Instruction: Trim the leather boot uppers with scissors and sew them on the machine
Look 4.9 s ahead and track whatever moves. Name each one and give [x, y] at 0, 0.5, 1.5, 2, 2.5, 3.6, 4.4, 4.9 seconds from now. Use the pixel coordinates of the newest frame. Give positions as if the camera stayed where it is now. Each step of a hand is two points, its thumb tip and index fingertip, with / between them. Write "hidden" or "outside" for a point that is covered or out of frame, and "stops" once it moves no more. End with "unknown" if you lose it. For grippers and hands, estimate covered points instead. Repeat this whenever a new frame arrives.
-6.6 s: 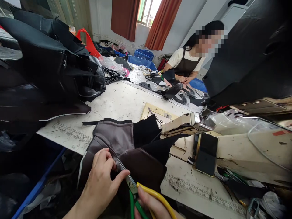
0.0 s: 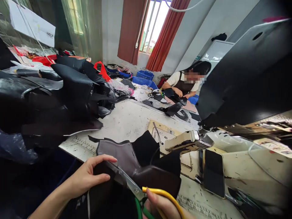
scissors with yellow and green handles: [139, 193] [151, 208] [154, 207] [157, 211] [157, 211] [160, 214] [156, 195] [148, 185]
dark brown leather boot upper: [130, 170] [138, 174] [147, 178] [152, 179] [154, 179] [159, 184] [137, 167] [141, 165]
left hand: [111, 174]/[115, 161] [119, 185]/[121, 160] [126, 183]/[118, 165] [135, 190]/[124, 169] [132, 189]/[124, 164] [141, 206]/[133, 180] [118, 162]/[109, 145] [125, 178]/[113, 158]
right hand: [149, 191]/outside [162, 201]/outside [162, 198]/outside [171, 202]/outside [170, 201]/outside [171, 205]/outside [154, 210]/[166, 212] [161, 188]/[159, 190]

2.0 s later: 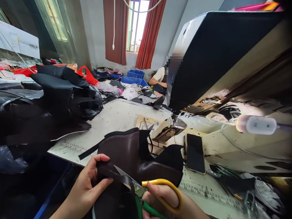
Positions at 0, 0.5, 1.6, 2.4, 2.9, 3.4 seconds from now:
scissors with yellow and green handles: [139, 190] [140, 190] [141, 192] [141, 178] [132, 171] [130, 169]
dark brown leather boot upper: [131, 163] [133, 163] [137, 166] [121, 157] [123, 154] [122, 153]
left hand: [113, 173]/[107, 160] [111, 173]/[107, 155] [119, 185]/[115, 167] [101, 155]/[95, 142] [106, 166]/[99, 152] [107, 165]/[99, 151]
right hand: [149, 180]/outside [149, 180]/outside [148, 182]/outside [138, 191]/[149, 190] [143, 171]/[142, 173] [144, 164]/[143, 171]

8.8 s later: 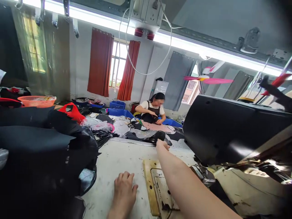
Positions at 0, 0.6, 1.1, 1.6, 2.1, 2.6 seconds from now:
black leather boot upper: [155, 138] [159, 213] outside outside outside [221, 218]
left hand: [133, 185]/[135, 175] [115, 173]/[107, 157] outside/[165, 188] outside outside [209, 181]/[198, 173]
right hand: [156, 130]/[158, 130] outside outside outside outside [247, 216]/[216, 186]

